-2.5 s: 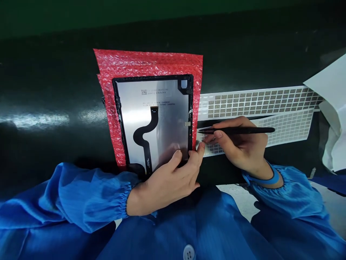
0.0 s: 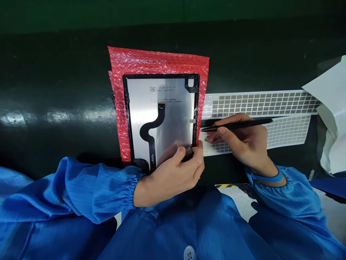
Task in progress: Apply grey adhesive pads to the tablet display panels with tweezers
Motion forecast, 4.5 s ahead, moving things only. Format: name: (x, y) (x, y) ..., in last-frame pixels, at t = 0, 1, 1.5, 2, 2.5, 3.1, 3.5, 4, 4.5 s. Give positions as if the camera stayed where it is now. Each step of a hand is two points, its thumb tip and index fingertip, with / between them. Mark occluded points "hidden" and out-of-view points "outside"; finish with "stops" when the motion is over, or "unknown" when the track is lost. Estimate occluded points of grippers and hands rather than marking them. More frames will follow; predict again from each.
black tweezers: (238, 125) (242, 118) (145, 100) (144, 98) (144, 98) (146, 96) (146, 96) (253, 68) (304, 89)
tablet display panel with red bubble wrap: (162, 121) (162, 121) (162, 121) (162, 121) (162, 121) (162, 121) (162, 121) (162, 121) (161, 134)
small grey adhesive pad: hidden (214, 131) (131, 127) (133, 121) (133, 120) (135, 120) (133, 120) (130, 120) (123, 108)
left hand: (195, 170)/(199, 151) (145, 142)/(122, 102) (130, 136)/(123, 121) (133, 136)/(126, 125) (132, 137)/(125, 125) (133, 138)/(127, 124) (136, 139)/(133, 122) (122, 132)/(119, 134) (127, 128)/(100, 88)
right hand: (215, 129)/(215, 125) (232, 120)/(232, 123) (133, 103)/(137, 104) (133, 103)/(136, 106) (130, 101)/(135, 106) (128, 100)/(136, 105) (123, 102)/(135, 107) (212, 60)/(214, 70) (270, 85)/(267, 88)

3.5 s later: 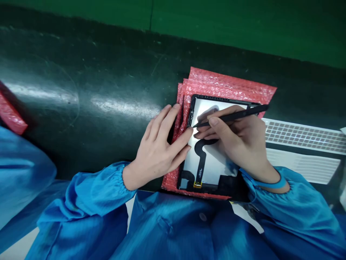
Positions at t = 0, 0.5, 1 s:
black tweezers: (232, 117) outside outside
small grey adhesive pad: (191, 129) (187, 129) (212, 122)
left hand: (184, 146)/(193, 132) (178, 138)/(173, 139) (209, 140)/(200, 103)
right hand: (208, 116)/(206, 121) (343, 115)/(331, 118) (336, 129)/(325, 130)

